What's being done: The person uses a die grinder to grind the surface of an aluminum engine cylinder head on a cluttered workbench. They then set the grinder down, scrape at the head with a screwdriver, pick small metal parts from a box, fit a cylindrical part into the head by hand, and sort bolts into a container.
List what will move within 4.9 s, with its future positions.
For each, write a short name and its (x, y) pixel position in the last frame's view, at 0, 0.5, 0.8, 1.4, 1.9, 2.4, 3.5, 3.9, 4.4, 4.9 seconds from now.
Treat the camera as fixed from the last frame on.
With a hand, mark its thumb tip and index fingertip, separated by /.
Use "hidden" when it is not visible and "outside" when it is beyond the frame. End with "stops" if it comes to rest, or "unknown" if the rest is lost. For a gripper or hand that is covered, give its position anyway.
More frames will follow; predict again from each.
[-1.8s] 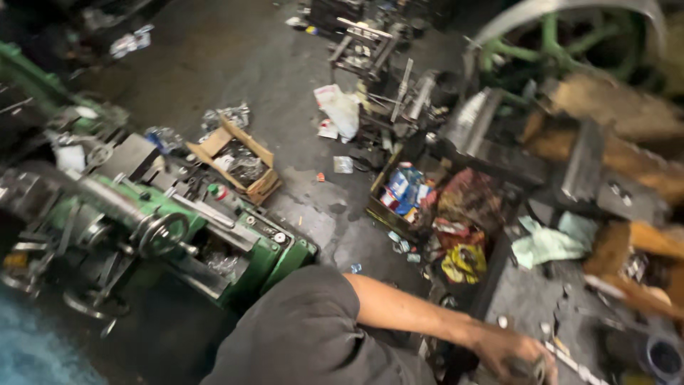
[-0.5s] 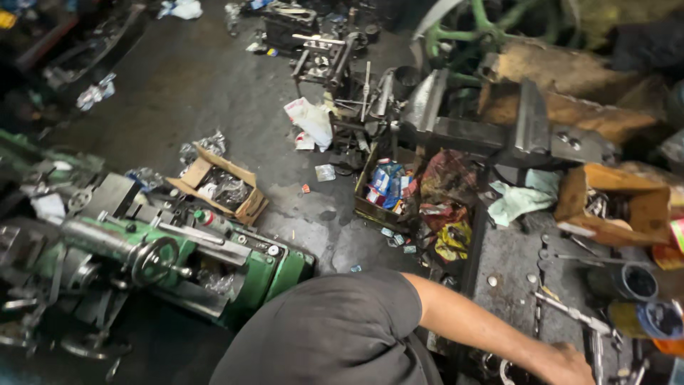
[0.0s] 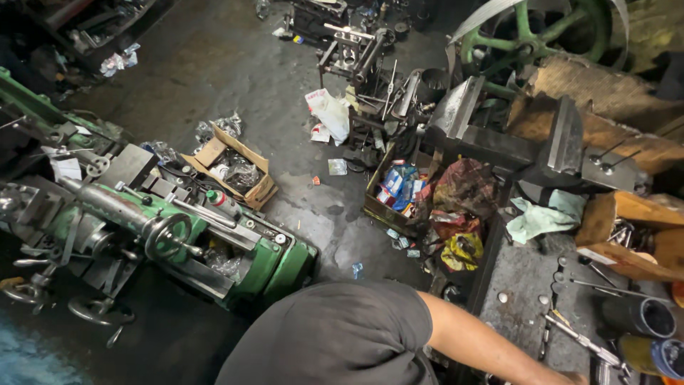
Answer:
aluminum cylinder head with intake pipe: outside outside outside (475, 349) (460, 364) (458, 366) (477, 384) outside outside (465, 379)
small metal ring: hidden hidden hidden (521, 375) hidden hidden outside (557, 377) (600, 363) (600, 363)

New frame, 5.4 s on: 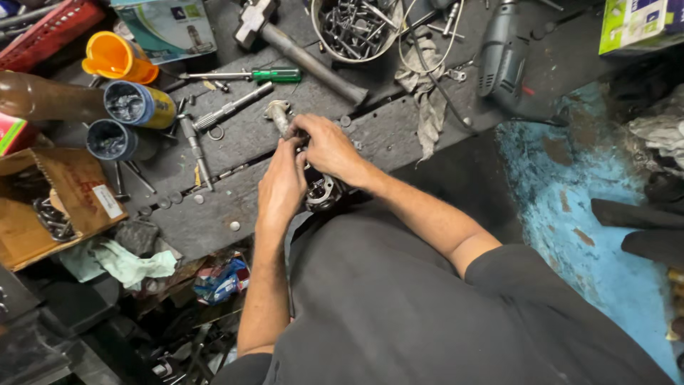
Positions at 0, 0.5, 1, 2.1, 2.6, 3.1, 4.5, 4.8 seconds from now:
left hand: (302, 156)/(297, 142) (290, 162)/(288, 154) (268, 183)/(266, 173) (280, 170)/(284, 153) (278, 165)/(274, 150) (282, 164)/(282, 148) (306, 139)/(312, 124) (304, 144)/(309, 126)
right hand: (299, 154)/(294, 134) (291, 157)/(281, 148) (284, 178)/(270, 170) (287, 167)/(292, 162) (288, 156)/(290, 150) (291, 150)/(290, 141) (307, 134)/(295, 111) (307, 136)/(296, 116)

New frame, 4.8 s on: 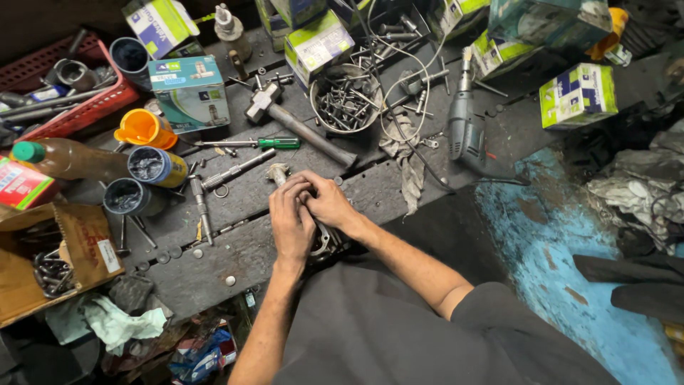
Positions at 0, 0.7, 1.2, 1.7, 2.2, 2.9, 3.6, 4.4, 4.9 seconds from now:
aluminum cylinder head with intake pipe: (318, 232) (316, 234) (316, 233) (319, 233) (317, 229) (333, 221) stops
open green and purple box of small parts: hidden hidden hidden hidden hidden outside (332, 3) (336, 6) (342, 18)
closed green and white valve guide box: (318, 47) (318, 47) (318, 47) (318, 47) (318, 47) (318, 47) (318, 47) (272, 65) (268, 71)
left hand: (301, 202)/(306, 186) (294, 203)/(299, 184) (293, 201)/(298, 181) (292, 199)/(298, 186) (286, 204)/(289, 191) (333, 160)/(330, 148) (317, 59)/(315, 50) (301, 56)/(292, 35) (306, 79)/(300, 66)
right hand: (303, 196)/(293, 179) (305, 188)/(296, 172) (343, 94)/(343, 68) (334, 29)/outside (337, 20)/outside (323, 29)/(329, 12) (322, 31)/(323, 12) (323, 39)/(325, 23) (327, 57)/(335, 46)

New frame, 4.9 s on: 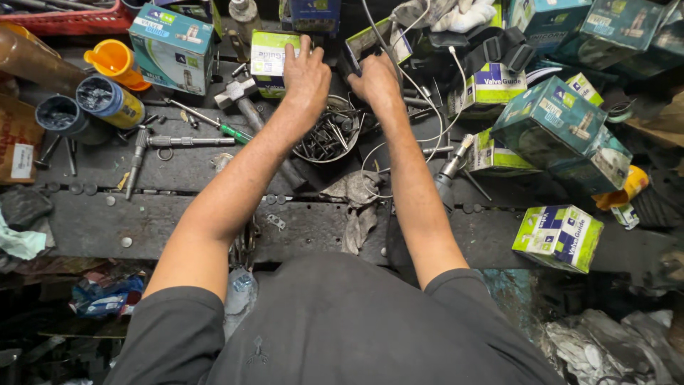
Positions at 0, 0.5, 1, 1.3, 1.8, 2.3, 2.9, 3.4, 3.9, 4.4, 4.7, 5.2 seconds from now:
round white tub of valves and bolts: (326, 130) (326, 130) (318, 128) (319, 134) (325, 204) stops
open green and purple box of small parts: (377, 48) (370, 63) (372, 64) (371, 62) (368, 63) (342, 95) (335, 120) (335, 125) (278, 143) (160, 193) (211, 203) (214, 208)
closed green and white valve guide box: (278, 62) (285, 65) (285, 65) (285, 65) (285, 65) (284, 77) (283, 87) stops
left hand: (318, 88)/(319, 73) (314, 107)/(312, 111) (335, 170)/(331, 147) (324, 176)/(333, 167) (342, 218)/(334, 215) (306, 114)/(313, 115) (313, 108)/(319, 128) (329, 120)/(323, 139) (246, 149)/(259, 136) (129, 208)/(140, 198) (190, 206)/(186, 191) (193, 230)/(189, 195)
right hand: (347, 77)/(360, 71) (349, 98)/(357, 89) (351, 97)/(358, 90) (350, 93)/(358, 85) (345, 91)/(353, 83) (329, 134)/(337, 129) (336, 167)/(330, 151) (358, 157)/(353, 131) (376, 172)/(383, 147) (306, 200)/(292, 183) (243, 224)/(206, 218) (227, 240)/(221, 229)

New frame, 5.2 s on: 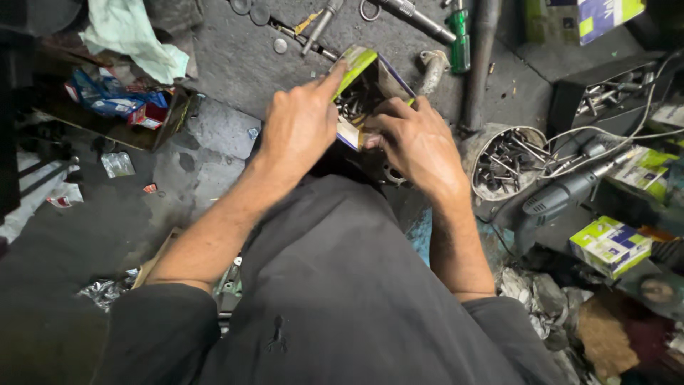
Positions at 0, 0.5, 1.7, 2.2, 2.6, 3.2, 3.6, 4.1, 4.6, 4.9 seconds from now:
left hand: (329, 107)/(341, 62) (337, 116)/(350, 63) (316, 130)/(329, 131) (310, 125)/(329, 122) (294, 127)/(323, 123) (301, 118)/(322, 118) (301, 110)/(323, 110) (296, 107)/(321, 102) (299, 97)/(317, 90) (297, 103)/(321, 92)
right hand: (375, 142)/(370, 125) (344, 159)/(352, 151) (353, 142)/(352, 133) (353, 148)/(350, 130) (360, 146)/(356, 140) (330, 120)/(340, 121) (349, 124)/(348, 112) (371, 116)/(372, 87) (340, 90)/(341, 86) (334, 80)/(337, 79)

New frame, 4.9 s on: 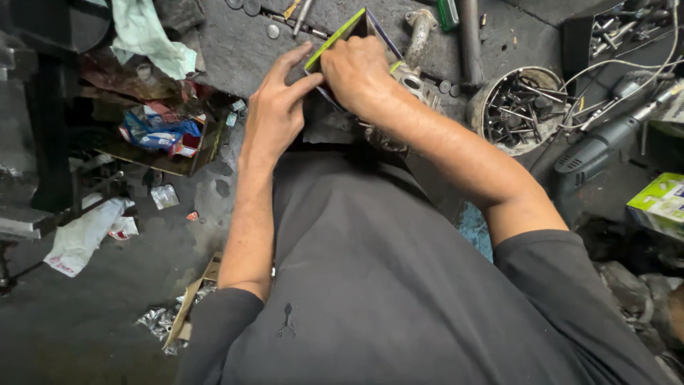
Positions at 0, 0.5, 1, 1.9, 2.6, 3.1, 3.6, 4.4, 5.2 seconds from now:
small cylindrical metal valve guide: hidden hidden hidden (370, 109) (326, 101) (306, 99) (301, 110) (327, 72) (363, 95)
thin steel engine valve: hidden hidden hidden hidden hidden hidden hidden (420, 57) (402, 117)
left hand: (299, 91)/(318, 74) (262, 95)/(265, 89) (340, 116)/(338, 90) (363, 122)/(363, 95) (334, 105)/(326, 93) (312, 103)/(305, 96) (306, 112)/(300, 107) (326, 74)/(338, 58) (362, 98)/(371, 85)
right hand: (337, 75)/(340, 74) (346, 68)/(346, 61) (357, 120)/(347, 100) (378, 120)/(381, 105) (392, 75)/(386, 67) outside outside (447, 98)/(444, 79) (440, 140)/(423, 134)

